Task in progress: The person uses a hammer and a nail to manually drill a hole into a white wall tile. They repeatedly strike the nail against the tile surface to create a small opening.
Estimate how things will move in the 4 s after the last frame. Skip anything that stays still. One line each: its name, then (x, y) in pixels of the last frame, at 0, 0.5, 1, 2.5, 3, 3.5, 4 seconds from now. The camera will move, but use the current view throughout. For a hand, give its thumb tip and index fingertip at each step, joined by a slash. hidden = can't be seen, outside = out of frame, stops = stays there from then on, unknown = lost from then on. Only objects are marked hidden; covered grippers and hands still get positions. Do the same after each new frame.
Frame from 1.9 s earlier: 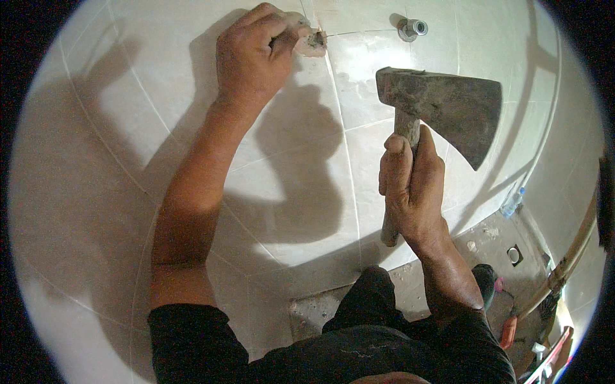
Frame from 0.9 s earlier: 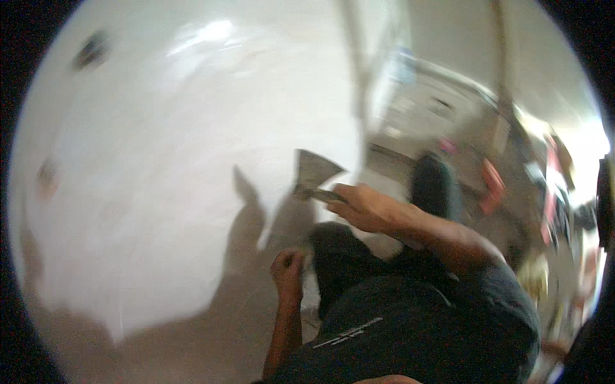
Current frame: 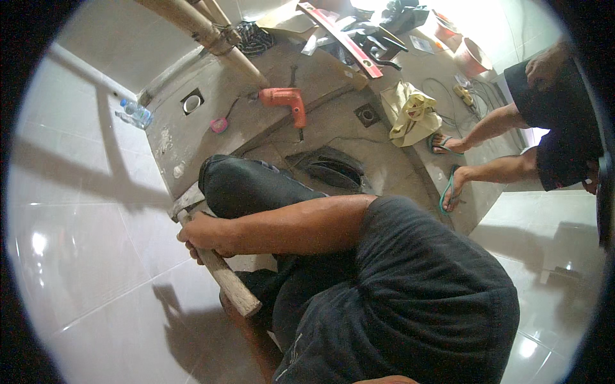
left hand: (227, 291)/(231, 286) (226, 289)/(227, 285) (162, 335)/(161, 329) unknown

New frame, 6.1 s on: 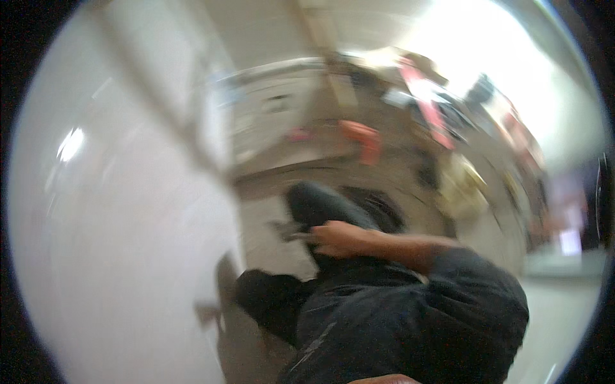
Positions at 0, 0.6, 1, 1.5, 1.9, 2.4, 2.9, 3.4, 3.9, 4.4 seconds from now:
wooden-handled hatchet: (293, 233) (220, 249) hidden hidden hidden hidden hidden hidden (148, 260) (116, 287)
right hand: (319, 254)/(317, 242) (251, 263)/(256, 262) (70, 301)/(73, 285) unknown

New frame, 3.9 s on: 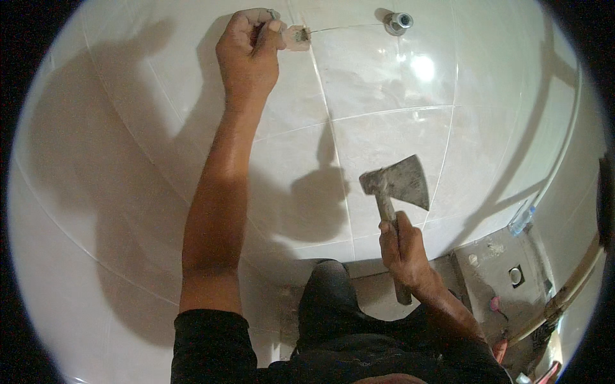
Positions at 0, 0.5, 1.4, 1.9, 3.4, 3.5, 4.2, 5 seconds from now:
wooden-handled hatchet: (390, 192) (376, 172) (354, 81) (362, 86) (332, 63) (333, 62) (405, 172) (372, 176)
small metal nail: (273, 16) (292, 16) (299, 34) (308, 29) hidden hidden hidden (314, 1)
left hand: (277, 22)/(275, 21) (288, 20)/(292, 16) (303, 35)/(300, 34) (307, 26)/(304, 25) (294, 35)/(299, 32) (295, 35)/(300, 33) (288, 43)/(297, 39) (314, 2)/outside
right hand: (383, 226)/(389, 232) (371, 205)/(359, 204) (312, 101)/(304, 104) (325, 99)/(312, 105) (311, 91)/(310, 100) (313, 90)/(311, 100) (372, 191)/(361, 195) (356, 199)/(338, 207)

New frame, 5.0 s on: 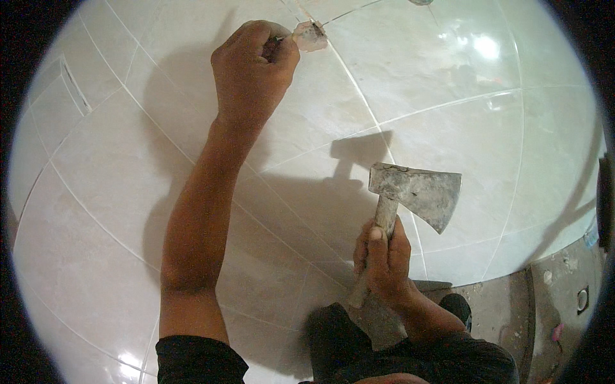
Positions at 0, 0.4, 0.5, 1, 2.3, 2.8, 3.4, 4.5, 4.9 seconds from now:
wooden-handled hatchet: (402, 197) (398, 201) (398, 200) (439, 204) (331, 51) (323, 47) (344, 35) (442, 132) (419, 61)
small metal nail: (288, 36) (277, 51) (262, 57) (304, 167) hidden hidden hidden (319, 54) (307, 42)
left hand: (289, 38)/(283, 36) (271, 58)/(263, 56) (263, 68)/(258, 67) (300, 169)/(305, 162) (298, 54)/(304, 56) (300, 48)/(307, 52) (296, 49)/(297, 54) (313, 53)/(328, 56) (309, 45)/(319, 41)
right hand: (380, 224)/(369, 230) (377, 227)/(368, 235) (376, 226)/(368, 233) (420, 229)/(422, 239) (333, 68)/(356, 74) (332, 66)/(356, 70) (341, 76)/(363, 74) (462, 159)/(457, 126) (447, 49)/(399, 5)

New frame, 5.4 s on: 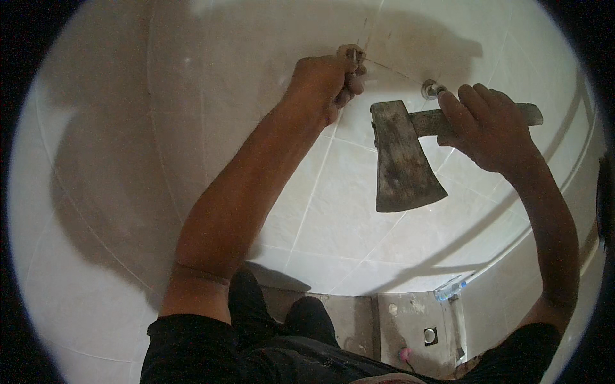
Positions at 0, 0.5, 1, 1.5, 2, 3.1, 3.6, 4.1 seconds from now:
wooden-handled hatchet: (415, 139) (390, 120) (371, 103) (370, 109) (388, 109) (384, 85) (421, 190) (381, 209)
small metal nail: (355, 57) (355, 54) hidden hidden hidden hidden (331, 89) (334, 77)
left hand: (352, 63)/(356, 69) (351, 53)/(357, 62) (353, 59)/(349, 69) (349, 52)/(348, 61) (359, 52)/(356, 52) (338, 53)/(339, 63) (334, 101)/(325, 113) (333, 84)/(332, 79)
right hand: (443, 141)/(441, 93) (417, 107)/(427, 80) (407, 106)/(422, 84) (405, 106)/(419, 84) (420, 101)/(431, 79) (411, 86)/(430, 73) (401, 210)/(396, 208) (366, 226)/(343, 230)

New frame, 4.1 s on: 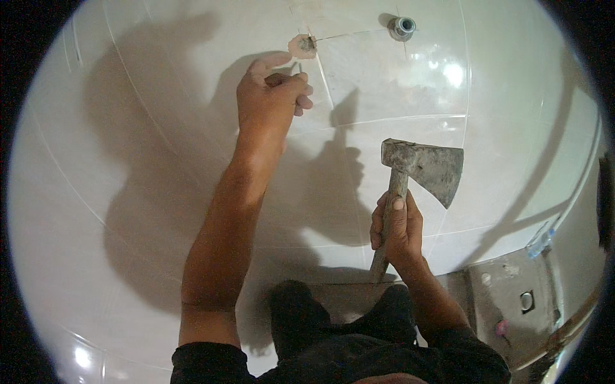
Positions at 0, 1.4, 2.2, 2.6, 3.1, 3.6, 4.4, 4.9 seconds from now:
wooden-handled hatchet: (411, 171) (372, 167) (394, 128) (397, 130) (383, 121) (398, 130) (350, 69) (440, 243)
small metal nail: (300, 68) (344, 60) (358, 66) (344, 63) (342, 63) (339, 63) hidden hidden
left hand: (300, 75)/(301, 70) (348, 52)/(346, 55) (363, 59)/(365, 59) (352, 55)/(354, 55) (341, 58)/(340, 58) (351, 62)/(336, 63) (322, 34)/(321, 38) (376, 179)/(389, 172)
right hand: (397, 194)/(381, 205) (354, 183)/(331, 184) (369, 144)/(352, 136) (351, 122)/(338, 121) (353, 127)/(334, 128) (360, 131)/(341, 131) (321, 89)/(320, 100) (411, 259)/(416, 261)

